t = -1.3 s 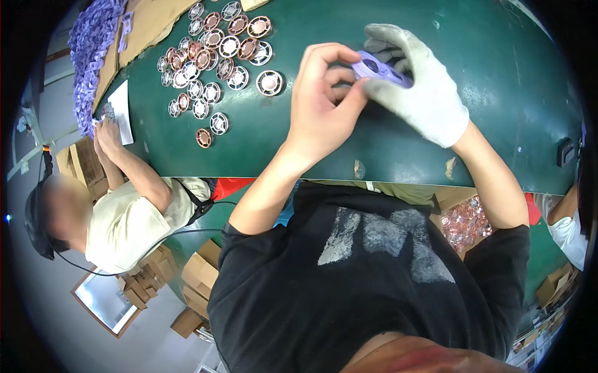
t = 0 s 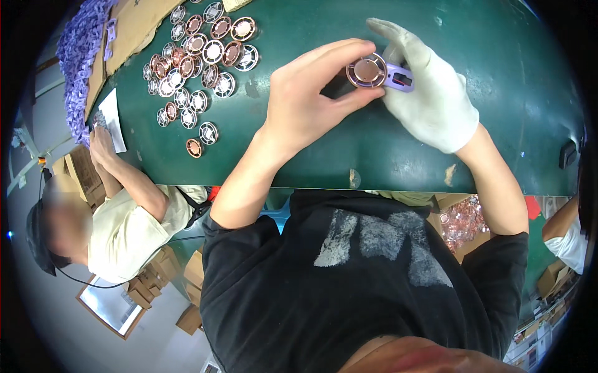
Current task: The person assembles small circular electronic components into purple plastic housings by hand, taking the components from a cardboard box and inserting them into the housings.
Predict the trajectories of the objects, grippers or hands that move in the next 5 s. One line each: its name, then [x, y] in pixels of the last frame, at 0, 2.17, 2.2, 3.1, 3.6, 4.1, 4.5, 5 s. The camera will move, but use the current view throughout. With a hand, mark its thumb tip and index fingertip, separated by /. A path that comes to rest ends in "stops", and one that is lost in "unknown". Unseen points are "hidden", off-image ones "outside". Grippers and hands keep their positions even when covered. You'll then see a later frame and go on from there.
purple plastic fan housing: hidden [374, 45] [375, 44] [379, 42] [395, 61] [387, 44] hidden hidden
round rose-gold fan grille: [243, 28] [264, 21] [265, 18] [354, 36] [384, 57] [373, 42] hidden hidden
left hand: [368, 86]/[371, 43] [280, 29]/[265, 17] [282, 29]/[268, 17] [358, 58]/[364, 17] [360, 73]/[390, 35] [364, 29]/[374, 16] outside outside
right hand: [387, 77]/[373, 24] [382, 57]/[388, 33] [381, 56]/[387, 31] [380, 56]/[383, 29] [371, 77]/[375, 61] [364, 57]/[368, 35] [383, 53]/[382, 25] [384, 49]/[383, 6]

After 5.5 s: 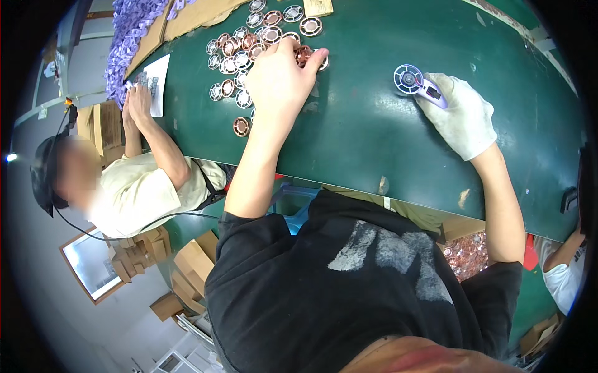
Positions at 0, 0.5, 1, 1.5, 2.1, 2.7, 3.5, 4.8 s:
purple plastic fan housing: [420, 86] [422, 86] [425, 89] [435, 101] [428, 110] hidden hidden hidden
round rose-gold fan grille: [317, 60] [408, 75] [411, 76] [421, 99] [421, 110] hidden hidden hidden
round rose-gold fan grille: [303, 56] [316, 61] [316, 61] [316, 61] [316, 61] [316, 61] [316, 61] [407, 83]
left hand: [322, 53]/[296, 50] [419, 101]/[413, 62] [414, 98]/[418, 60] [416, 118]/[437, 75] [426, 118]/[434, 92] outside [409, 87]/[408, 72] [406, 103]/[414, 63]
right hand: [422, 95]/[427, 77] [426, 96]/[428, 80] [424, 99]/[428, 80] [412, 106]/[409, 93] [410, 117]/[426, 103] [439, 84]/[437, 68] [423, 111]/[429, 77] [425, 97]/[431, 85]

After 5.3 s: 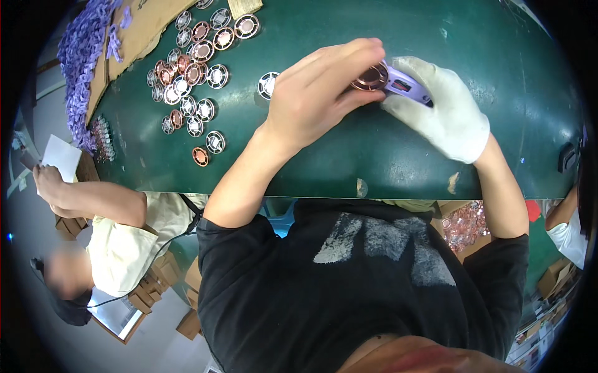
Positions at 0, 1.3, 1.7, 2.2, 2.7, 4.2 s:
purple plastic fan housing: hidden hidden outside [402, 51] [390, 80] hidden
round rose-gold fan grille: [271, 86] [271, 86] [271, 86] [320, 80] [380, 80] hidden
left hand: [370, 90]/[382, 56] outside outside [320, 77]/[291, 43] [377, 68]/[379, 48] outside
right hand: [387, 91]/[386, 71] [397, 59]/[396, 35] [392, 65]/[393, 35] [393, 63]/[397, 40] [391, 85]/[390, 65] [406, 46]/[410, 20]

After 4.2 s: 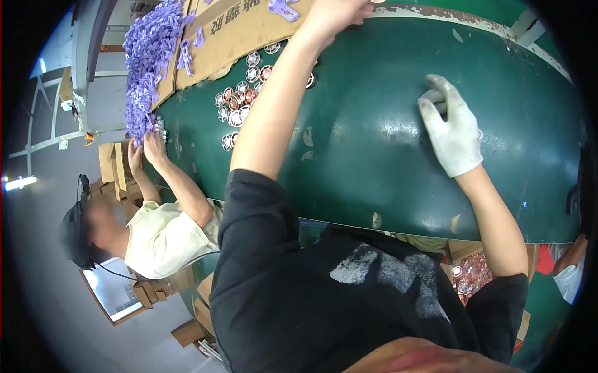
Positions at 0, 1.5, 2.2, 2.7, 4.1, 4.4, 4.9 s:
purple plastic fan housing: [283, 8] [421, 104] [413, 124] [408, 134] outside stops
round rose-gold fan grille: [301, 79] [301, 79] [390, 125] [393, 130] outside stops
left hand: [368, 1]/[368, 2] [340, 109]/[360, 90] [389, 138]/[397, 107] [392, 143]/[401, 112] outside outside outside
right hand: [421, 104]/[427, 80] [417, 113]/[420, 94] [415, 128]/[414, 110] [409, 138]/[412, 120] [406, 124]/[405, 112] [413, 122]/[410, 112] [411, 120]/[409, 114]

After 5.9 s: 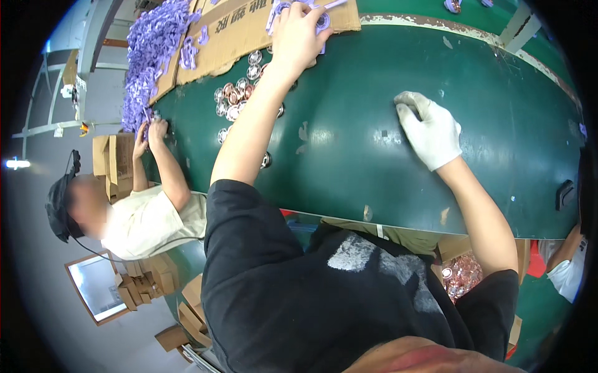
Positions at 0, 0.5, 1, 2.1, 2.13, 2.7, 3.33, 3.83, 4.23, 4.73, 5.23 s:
purple plastic fan housing: hidden [383, 110] [398, 106] [403, 129] [402, 129] [403, 145] [408, 108] hidden hidden hidden hidden
purple plastic fan housing: hidden hidden hidden hidden hidden hidden [313, 47] [308, 43] [318, 46] [414, 108] [418, 112]
round rose-gold fan grille: [276, 106] [276, 106] [320, 110] [389, 120] [389, 121] [390, 147] [391, 99] hidden hidden hidden hidden
round rose-gold fan grille: [289, 80] [289, 80] [289, 80] [289, 80] [289, 80] [289, 80] [289, 80] [289, 80] [289, 80] [289, 80] [380, 105]
left hand: [331, 26]/[323, 5] [380, 112]/[365, 97] [323, 122]/[319, 109] [389, 138]/[386, 102] [389, 138]/[387, 102] [391, 162]/[393, 129] [395, 81]/[394, 79] [319, 53]/[298, 40] [339, 45]/[321, 24] [315, 83]/[293, 70] [381, 119]/[381, 101]
right hand: [404, 107]/[401, 100] [390, 123]/[394, 96] [401, 116]/[405, 104] [397, 138]/[406, 121] [397, 139]/[406, 122] [388, 152]/[392, 156] [402, 121]/[411, 105] [403, 121]/[402, 105] [403, 120]/[403, 103] [406, 117]/[415, 96] [418, 118]/[424, 102]

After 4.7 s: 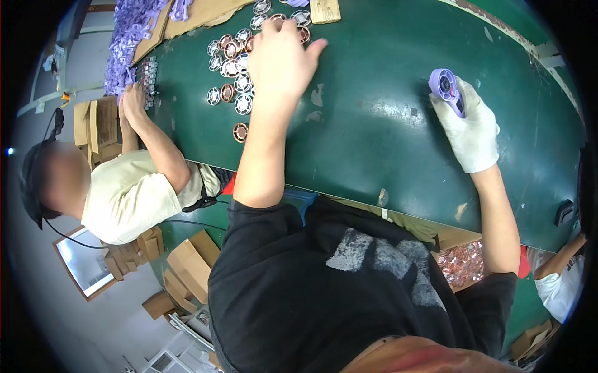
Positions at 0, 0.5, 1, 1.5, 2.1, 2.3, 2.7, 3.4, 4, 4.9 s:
purple plastic fan housing: [448, 91] [451, 96] [448, 110] [446, 110] [442, 105] [450, 58] hidden hidden hidden hidden
purple plastic fan housing: hidden hidden hidden outside outside outside outside [425, 96] [433, 98] [437, 108]
round rose-gold fan grille: [300, 35] [410, 79] [433, 101] [416, 108] [413, 100] hidden hidden hidden hidden hidden
round rose-gold fan grille: hidden [302, 16] [302, 16] [302, 16] [302, 16] [302, 16] [302, 16] [302, 16] [412, 91] [418, 99]
left hand: [329, 41]/[304, 24] [405, 94]/[410, 75] [422, 114]/[440, 90] [421, 123]/[429, 88] [419, 105]/[428, 88] [424, 36]/[421, 36] outside [410, 114]/[431, 106] [404, 81]/[410, 72] [409, 115]/[432, 88]
right hand: [434, 97]/[444, 77] [445, 101]/[453, 85] [437, 109]/[443, 92] [414, 118]/[414, 111] [413, 109]/[414, 97] [437, 86]/[455, 62] [448, 85]/[455, 63] [437, 95]/[437, 74] [425, 105]/[435, 83] [426, 114]/[433, 92]

